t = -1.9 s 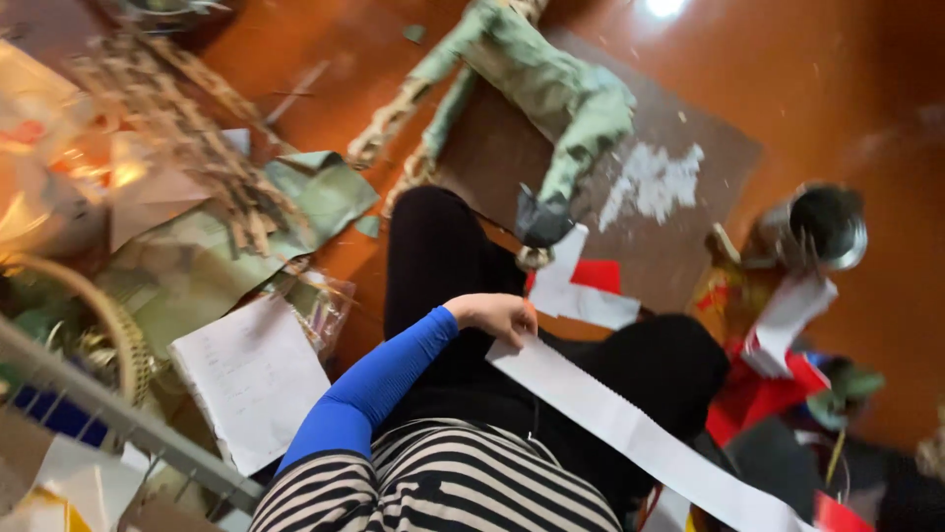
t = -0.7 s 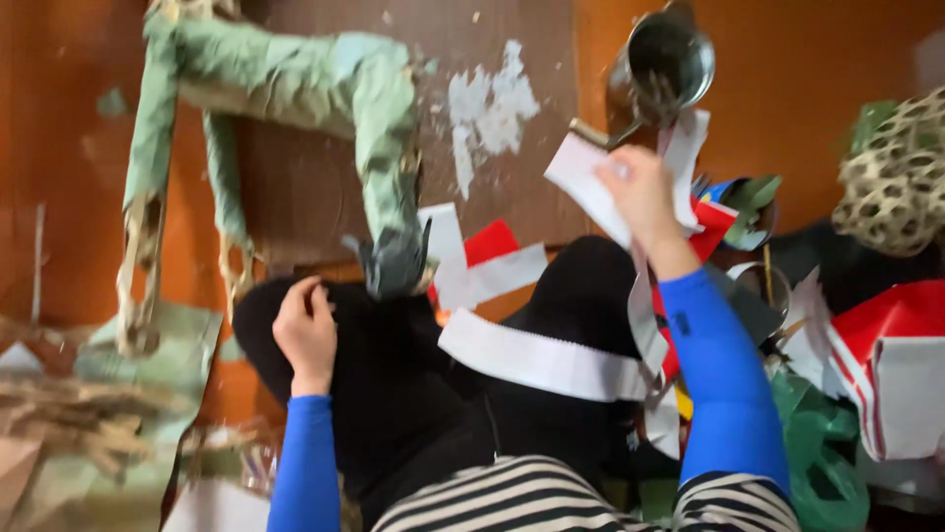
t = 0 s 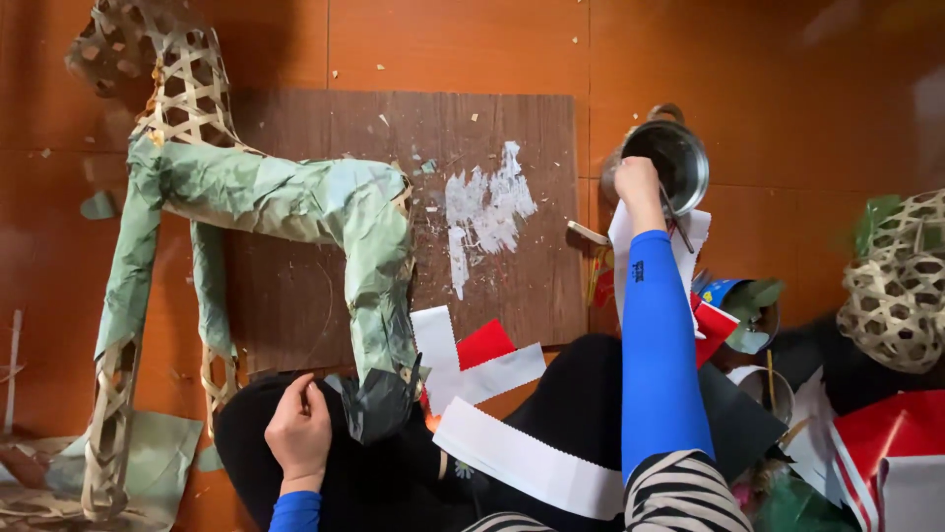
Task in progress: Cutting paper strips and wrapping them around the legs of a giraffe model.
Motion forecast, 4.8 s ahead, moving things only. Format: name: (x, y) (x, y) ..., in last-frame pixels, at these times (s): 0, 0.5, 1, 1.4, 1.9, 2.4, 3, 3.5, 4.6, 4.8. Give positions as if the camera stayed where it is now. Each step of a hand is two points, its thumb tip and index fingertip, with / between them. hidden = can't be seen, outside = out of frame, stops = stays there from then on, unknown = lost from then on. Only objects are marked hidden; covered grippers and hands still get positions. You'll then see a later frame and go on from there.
woven giraffe model covered in green paper: (266, 195) (266, 195) (266, 195) (266, 195) (266, 195) (266, 195) (266, 195) (317, 233) (314, 253) (312, 246)
long red paper strip with white back: (620, 251) (597, 281) (553, 426) (539, 413) (527, 365) (523, 346) (524, 354) (520, 376) (438, 381) (482, 378)
left hand: (308, 388)/(308, 376) (319, 373)/(322, 366) (349, 441)/(366, 426) (378, 397)/(381, 395) (376, 390)/(376, 402) (375, 381)/(375, 397) (429, 386)/(415, 368) (407, 377)/(416, 363) (474, 335)/(502, 312) (465, 379)/(433, 337)
right hand: (620, 166)/(617, 172) (604, 222)/(599, 201) (431, 418)/(413, 400) (406, 452)/(396, 430) (456, 381)/(465, 385) (441, 389)/(453, 395) (438, 381)/(448, 388) (412, 383)/(433, 347) (388, 403)/(421, 361) (413, 379)/(427, 373)

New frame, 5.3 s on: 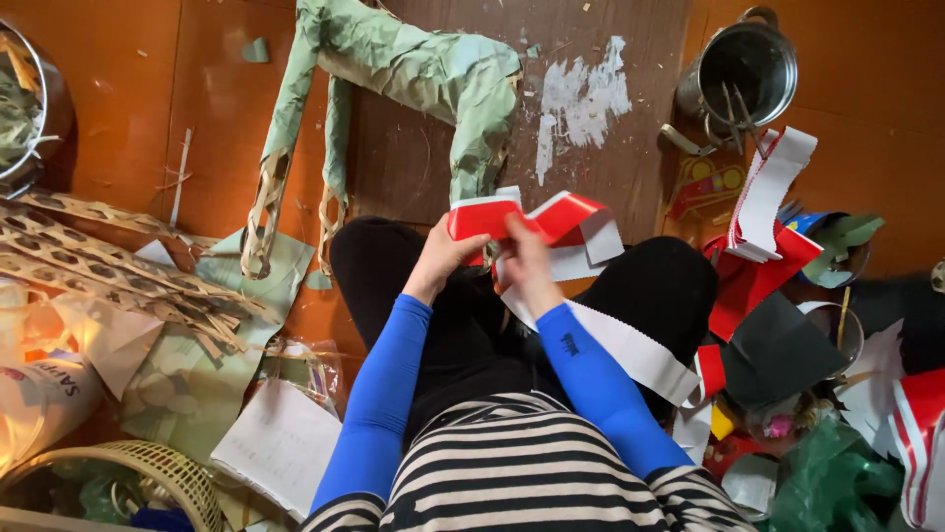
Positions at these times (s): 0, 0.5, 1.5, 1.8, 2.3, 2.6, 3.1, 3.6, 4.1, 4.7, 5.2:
long red paper strip with white back: (524, 219) (542, 211) (484, 217) (503, 212) (540, 205) (512, 209) (467, 222) (514, 188) (516, 198) (477, 202) (469, 209)
left hand: (497, 237)/(474, 220) (500, 242)/(479, 225) (536, 190)/(548, 164) (489, 216)/(447, 183) (496, 226)/(451, 189) (491, 230)/(455, 191) (446, 201)/(395, 167) (496, 201)/(461, 165) (498, 217)/(463, 182) (494, 218)/(454, 189) (489, 227)/(468, 222)
right hand: (517, 215)/(520, 222) (497, 238)/(490, 228) (469, 226)/(488, 217) (503, 210)/(498, 227) (659, 207)/(673, 209) (465, 196)/(467, 200) (479, 173)/(457, 184) (492, 191)/(493, 212) (545, 188)/(551, 196) (484, 175)/(495, 197) (445, 170)/(465, 178)

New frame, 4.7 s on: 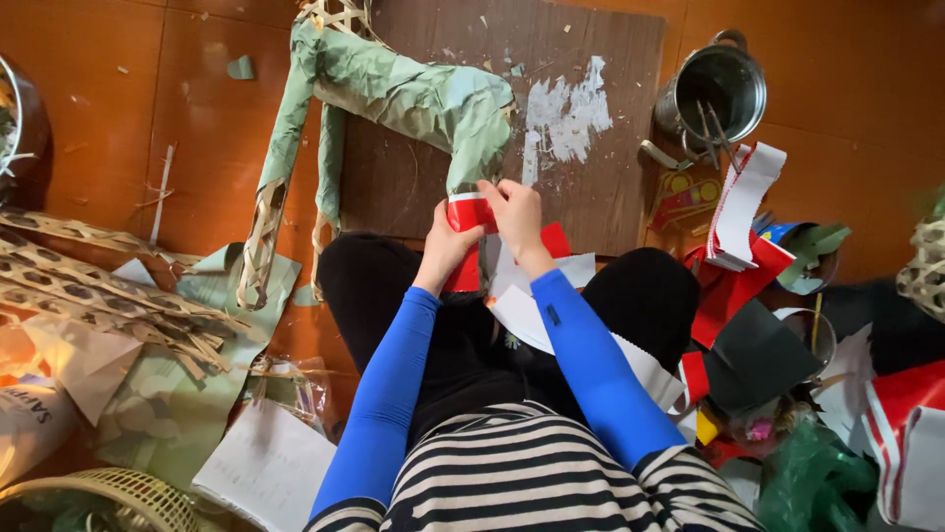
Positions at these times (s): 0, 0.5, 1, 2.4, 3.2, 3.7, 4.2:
long red paper strip with white back: (472, 211) (464, 219) (458, 216) (458, 191) (467, 186) (463, 187) (458, 188)
thin wooden glue stick: (706, 130) (706, 130) (706, 130) (554, 193) (456, 210) (678, 103) (715, 117)
left hand: (489, 227)/(449, 199) (485, 236)/(463, 231) (437, 179)/(431, 165) (427, 154)/(426, 135) (392, 151)/(427, 140) (398, 146)/(421, 122) (405, 145)/(431, 121)
right hand: (479, 185)/(489, 207) (441, 181)/(460, 189) (445, 178)/(455, 196) (559, 205)/(550, 187) (496, 257)/(480, 227) (679, 136)/(676, 120) (474, 156)/(486, 154)

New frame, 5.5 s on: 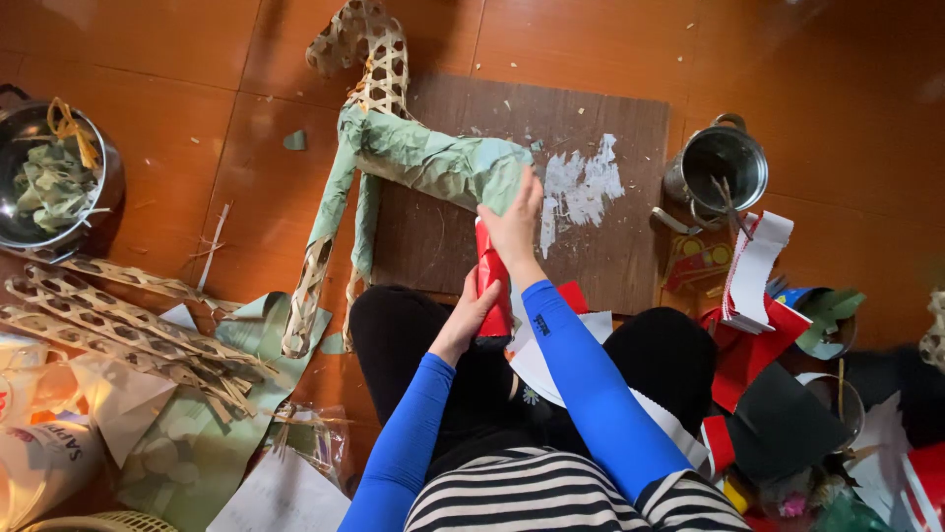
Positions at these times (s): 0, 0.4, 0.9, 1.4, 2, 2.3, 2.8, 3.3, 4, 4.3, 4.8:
woven giraffe model covered in green paper: (436, 163) (433, 155) (437, 165) (435, 191) (543, 176) (527, 165) stops
long red paper strip with white back: (489, 251) (488, 243) (489, 253) (503, 277) (630, 232) (617, 222) stops
black paper sheet: (783, 423) (783, 423) (783, 423) (783, 423) (783, 423) (783, 423) (783, 423) (753, 428) (755, 430) (766, 435) (702, 405)
left hand: (505, 277)/(484, 260) (510, 276)/(489, 257) (328, 305)/(297, 295) (296, 260)/(278, 240) (478, 313)/(473, 304) (404, 334)/(399, 325) (375, 333)/(376, 326) (356, 333)/(356, 329) (379, 318)/(378, 312) (394, 325)/(393, 318) (407, 320)/(406, 322)
right hand: (478, 209)/(526, 164) (492, 201)/(535, 172) (513, 302)/(506, 283) (518, 288)/(507, 292) (687, 265)/(644, 270) (683, 326)/(690, 312) (718, 367)/(720, 362) (772, 432)/(774, 442) (793, 444)/(799, 448) (785, 455)/(814, 464) unknown

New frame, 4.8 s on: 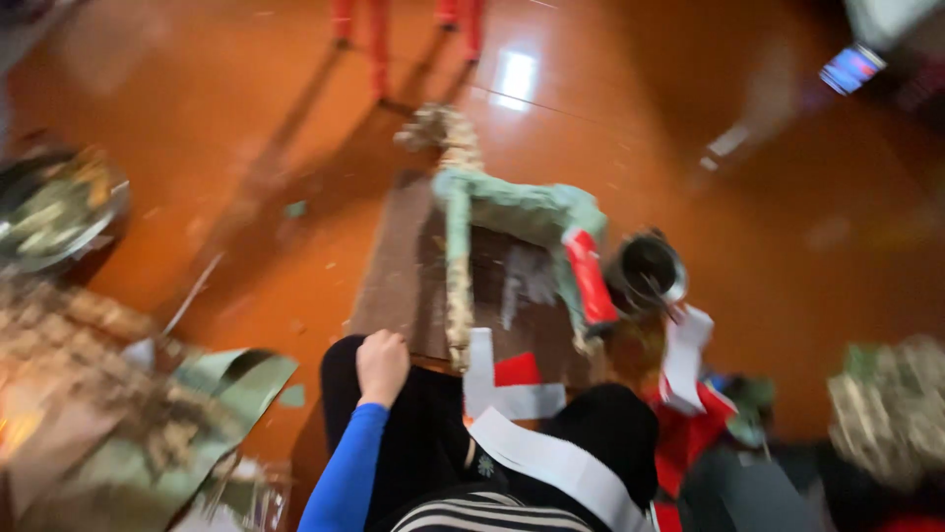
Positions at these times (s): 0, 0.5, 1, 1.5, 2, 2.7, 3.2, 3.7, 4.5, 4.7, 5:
woven giraffe model covered in green paper: (517, 210) (517, 210) (517, 210) (517, 210) (517, 210) (517, 210) (517, 210) (517, 210) (517, 210) (544, 215) (542, 222)
black paper sheet: (670, 439) (592, 376) (485, 411) (489, 391) (485, 371) (525, 320) (473, 362) (473, 356) (473, 337) (480, 337) (480, 347)
left hand: (403, 341)/(401, 343) (433, 351)/(430, 342) (464, 408)/(470, 395) (472, 405)/(472, 386) (444, 374)/(431, 354) (445, 376)/(441, 362) (442, 378)/(450, 376) (435, 373)/(441, 365) (468, 362)/(450, 349) (469, 356)/(454, 348) (454, 349)/(446, 346)

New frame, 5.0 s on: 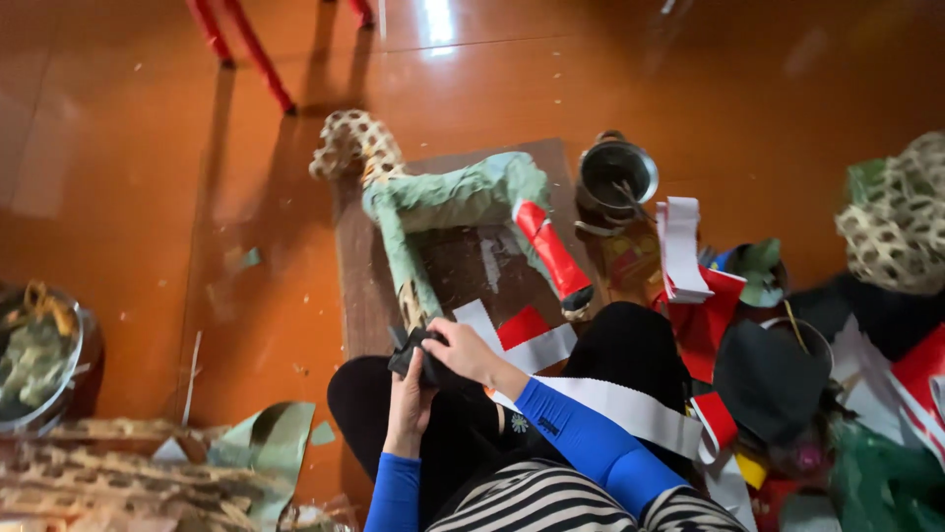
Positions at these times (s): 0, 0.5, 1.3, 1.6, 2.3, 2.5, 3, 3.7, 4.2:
long red paper strip with white back: (540, 236) (540, 236) (530, 228) (519, 230) (522, 229) (531, 226) (545, 223) stops
long red paper strip with white back: hidden hidden hidden hidden hidden hidden (607, 411) (625, 264) (643, 289)
black paper sheet: (418, 355) (430, 371) (451, 357) (441, 350) (432, 356) (432, 358) (433, 368) (424, 389) (423, 387)
left hand: (418, 347)/(413, 345) (423, 335)/(402, 326) (437, 322)/(410, 311) (444, 327)/(428, 315) (437, 324)/(428, 316) (434, 323)/(426, 320) (436, 328)/(429, 334) (424, 351)/(430, 338) (423, 352)/(432, 349)
right hand: (420, 345)/(423, 338) (429, 351)/(424, 343) (448, 349)/(456, 354) (443, 339)/(453, 334) (436, 332)/(429, 313) (434, 328)/(430, 325) (539, 390)/(541, 372) (605, 193)/(609, 199) (570, 188)/(573, 188)

